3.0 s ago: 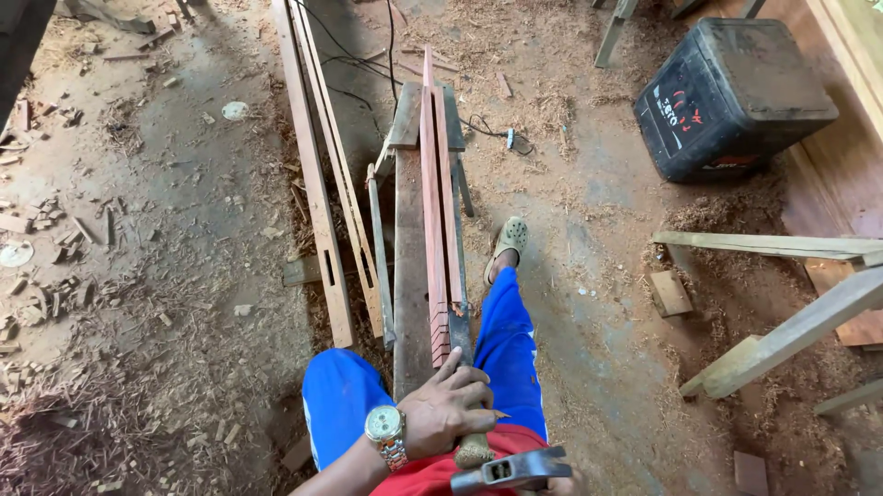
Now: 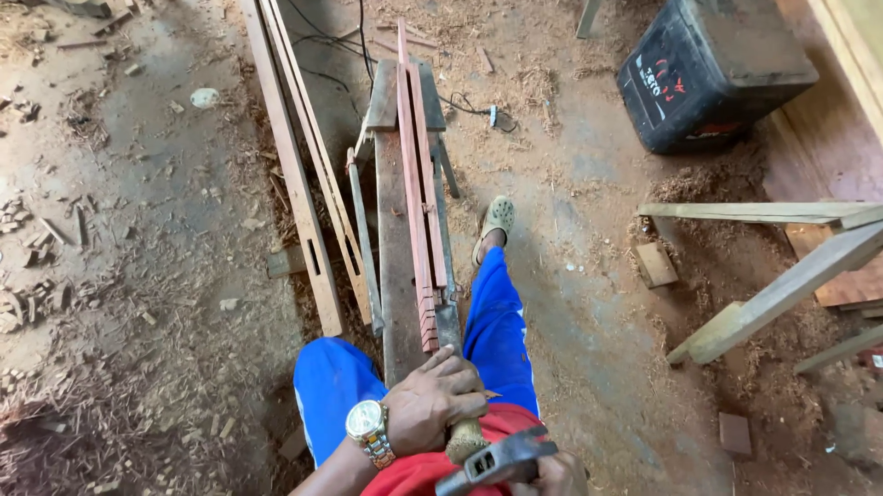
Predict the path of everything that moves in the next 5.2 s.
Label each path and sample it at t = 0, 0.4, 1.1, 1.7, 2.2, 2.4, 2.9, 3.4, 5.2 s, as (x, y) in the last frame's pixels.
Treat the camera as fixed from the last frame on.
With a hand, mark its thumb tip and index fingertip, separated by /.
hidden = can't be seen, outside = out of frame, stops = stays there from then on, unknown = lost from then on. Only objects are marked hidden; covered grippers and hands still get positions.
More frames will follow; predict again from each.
claw hammer: (510, 466) (511, 468) (529, 488) (514, 479) (509, 482) (512, 484) (507, 468) (505, 460) hidden
left hand: (465, 427)/(486, 408) (460, 432)/(476, 419) (460, 433)/(475, 421) (471, 426)/(483, 401) (461, 427)/(478, 412) (459, 429)/(473, 416) (456, 426)/(470, 416) (456, 418)/(466, 409) (465, 420)/(480, 410)

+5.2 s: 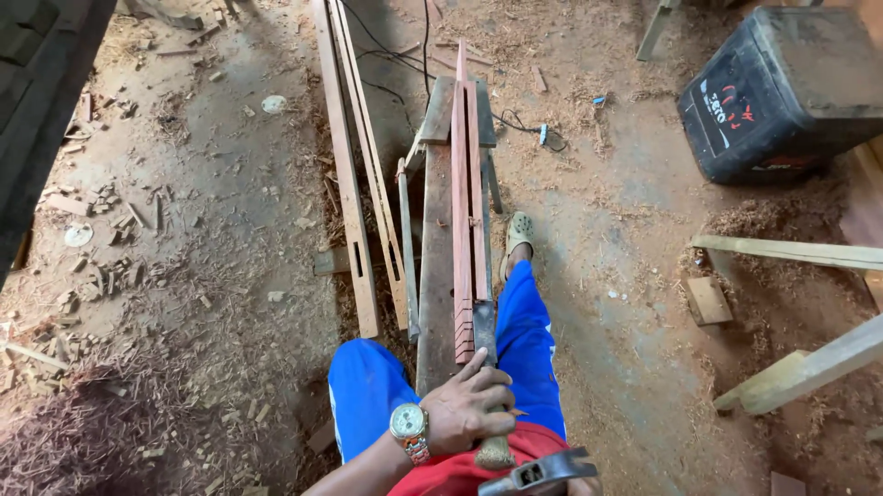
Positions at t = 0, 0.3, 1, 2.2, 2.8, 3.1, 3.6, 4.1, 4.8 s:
wood chisel with wooden handle: (490, 383) (467, 368) (443, 379) (459, 379) (462, 381) (467, 386) (449, 367) (484, 420) (468, 398)
claw hammer: hidden (593, 445) (543, 393) (539, 385) (550, 393) (549, 392) (550, 391) (564, 391) (582, 400)
left hand: (493, 434)/(509, 426) (491, 423)/(504, 413) (471, 391)/(487, 365) (476, 394)/(479, 361) (468, 399)/(468, 376) (478, 401)/(475, 375) (471, 385)/(472, 369) (519, 447)/(532, 421) (482, 416)/(497, 383)

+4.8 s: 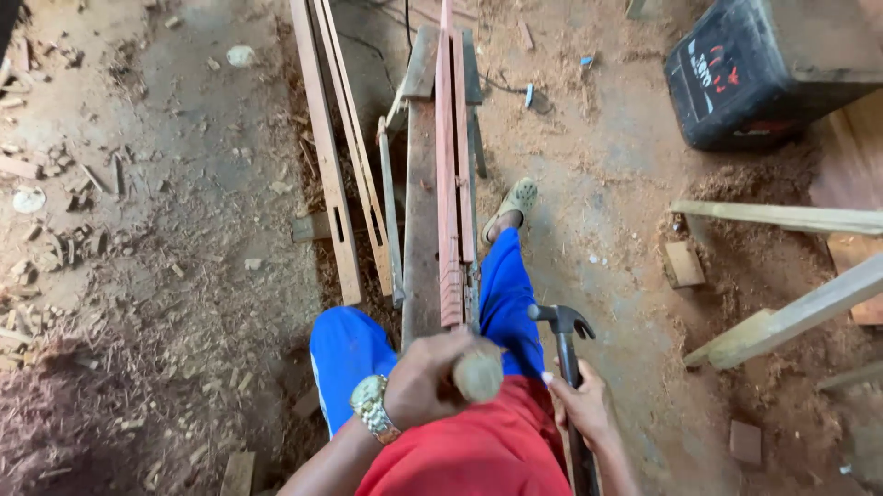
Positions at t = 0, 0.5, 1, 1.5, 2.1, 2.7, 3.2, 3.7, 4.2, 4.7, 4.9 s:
wood chisel with wooden handle: (462, 372) (496, 255) (497, 230) (491, 235) (492, 232) (486, 235) (485, 242) (480, 228) (484, 216) (489, 225) (486, 225)
claw hammer: (570, 372) (632, 367) (614, 359) (599, 349) (586, 361) (547, 377) (544, 374) (566, 374) (609, 224) (588, 179) (583, 152)
left hand: (476, 389)/(491, 357) (529, 269)/(522, 227) (516, 198)/(503, 174) (516, 185)/(502, 187) (517, 185)/(496, 186) (507, 188)/(496, 186) (506, 200)/(493, 191) (500, 193)/(482, 178) (511, 179)/(484, 157) (515, 197)/(491, 173) (512, 198)/(481, 172)
right hand: (548, 379)/(556, 367) (606, 366)/(617, 343) (594, 371)/(600, 347) (576, 366)/(586, 338) (564, 377)/(575, 351) (533, 396)/(542, 380) (530, 388)/(536, 376) (549, 368)/(563, 353) (581, 226)/(602, 204) (565, 190)/(585, 167) (560, 168)/(575, 146)

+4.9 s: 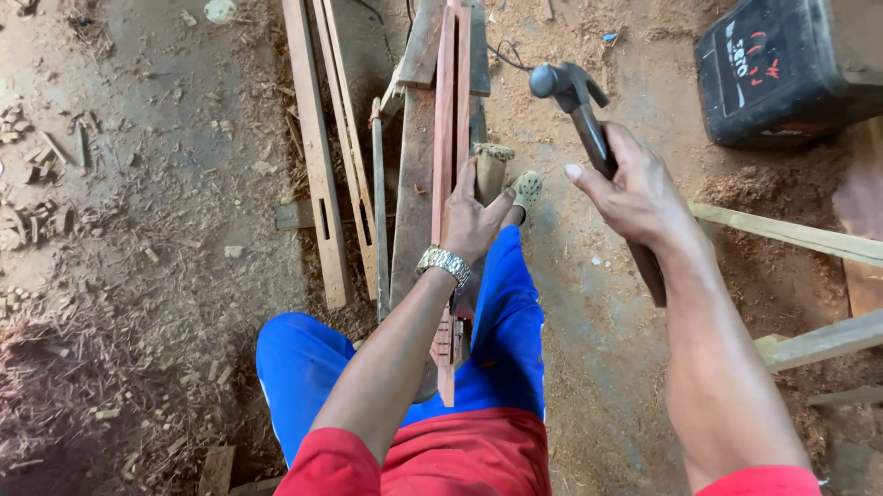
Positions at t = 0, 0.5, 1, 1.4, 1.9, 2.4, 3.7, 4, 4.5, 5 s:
wood chisel with wooden handle: (480, 223) (479, 227) (474, 231) (491, 254) (479, 218) (480, 218) (477, 224) stops
claw hammer: (602, 154) (559, 129) (582, 115) (556, 136) (585, 117) (542, 148) (535, 143) (537, 143) (536, 141) (545, 144)
left hand: (512, 195)/(477, 158) (511, 194)/(488, 160) (497, 198)/(482, 171) (527, 217)/(505, 177) (515, 187)/(481, 150) (510, 186)/(477, 149) (517, 183)/(490, 150) (515, 185)/(480, 150) (513, 186)/(489, 154) (509, 192)/(484, 162)
right hand: (572, 172)/(593, 143) (554, 153)/(558, 137) (565, 141)/(570, 117) (552, 163)/(564, 140) (574, 152)/(589, 107) (546, 181)/(553, 155) (544, 178)/(542, 149) (540, 180)/(548, 151) (544, 177)/(546, 152) (551, 177)/(540, 134)

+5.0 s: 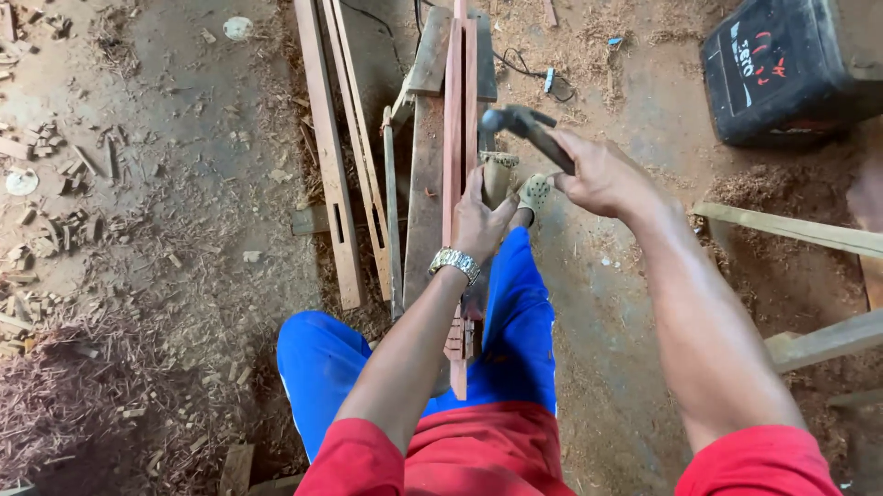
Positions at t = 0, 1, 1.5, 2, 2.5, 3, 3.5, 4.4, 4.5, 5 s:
wood chisel with wooden handle: (486, 231) (482, 237) (480, 235) (477, 247) (478, 246) (480, 243) (489, 227) stops
claw hammer: (549, 149) (565, 145) (550, 163) (525, 175) (536, 171) (569, 154) (596, 137) (601, 125) (591, 131) (567, 140)
left hand: (516, 197)/(491, 169) (507, 201)/(486, 175) (504, 203)/(480, 173) (503, 209)/(480, 180) (505, 210)/(478, 179) (510, 210)/(483, 183) (524, 195)/(485, 157) (511, 186)/(488, 171) (512, 186)/(480, 163) (514, 198)/(499, 177)
right hand: (556, 181)/(544, 139) (554, 172)/(552, 128) (558, 180)/(553, 150) (545, 190)/(534, 158) (559, 191)/(532, 165) (564, 179)/(559, 150) (589, 169)/(593, 118) (581, 145)/(597, 105) (570, 154)/(582, 110) (570, 172)/(568, 121)

